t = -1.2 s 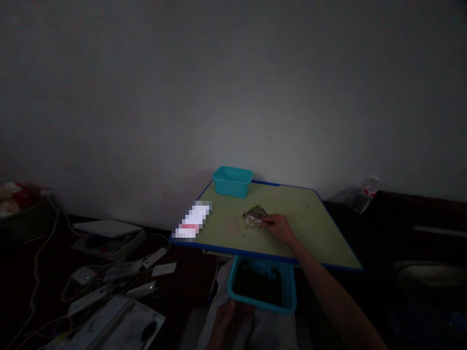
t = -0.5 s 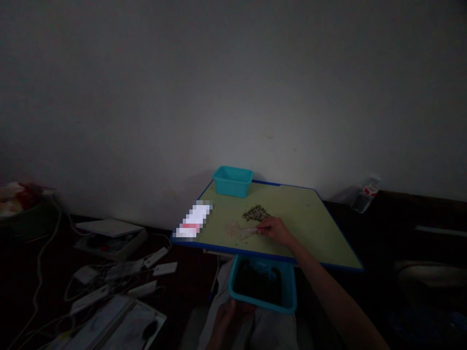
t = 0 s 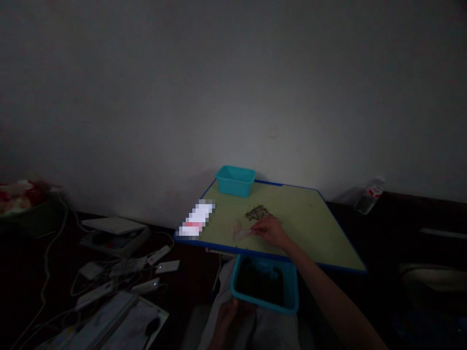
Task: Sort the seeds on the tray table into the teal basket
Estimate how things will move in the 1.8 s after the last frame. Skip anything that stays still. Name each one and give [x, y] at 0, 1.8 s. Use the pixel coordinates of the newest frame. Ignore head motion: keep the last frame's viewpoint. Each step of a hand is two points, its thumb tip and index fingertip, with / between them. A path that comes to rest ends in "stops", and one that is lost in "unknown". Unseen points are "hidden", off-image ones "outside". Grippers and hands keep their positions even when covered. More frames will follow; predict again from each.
small clear plastic scoop: [243, 233] [263, 234]
left hand: [237, 297]/[248, 308] [233, 281]/[235, 282]
right hand: [252, 232]/[250, 232] [274, 240]/[269, 238]

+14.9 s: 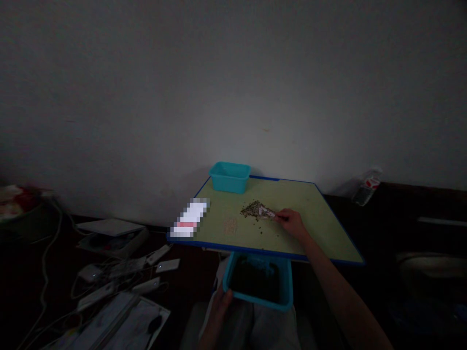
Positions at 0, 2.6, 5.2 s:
small clear plastic scoop: [268, 213] [268, 224] [261, 233]
left hand: [228, 289]/[235, 287] [228, 283]/[232, 275] [230, 286]/[234, 278]
right hand: [276, 218]/[273, 217] [280, 231]/[276, 231] [272, 243]/[267, 236]

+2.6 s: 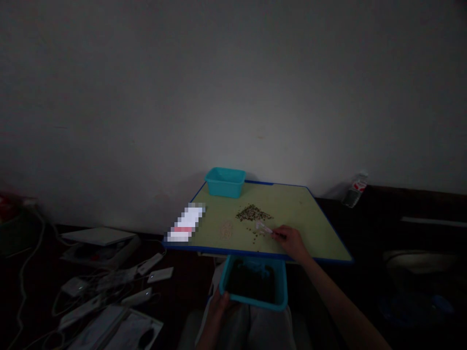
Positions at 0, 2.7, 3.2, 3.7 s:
small clear plastic scoop: [263, 227] [256, 236] [257, 238] [243, 236]
right hand: [275, 234]/[271, 234] [267, 246]/[262, 239] [268, 246]/[262, 239] [255, 242]/[249, 236]

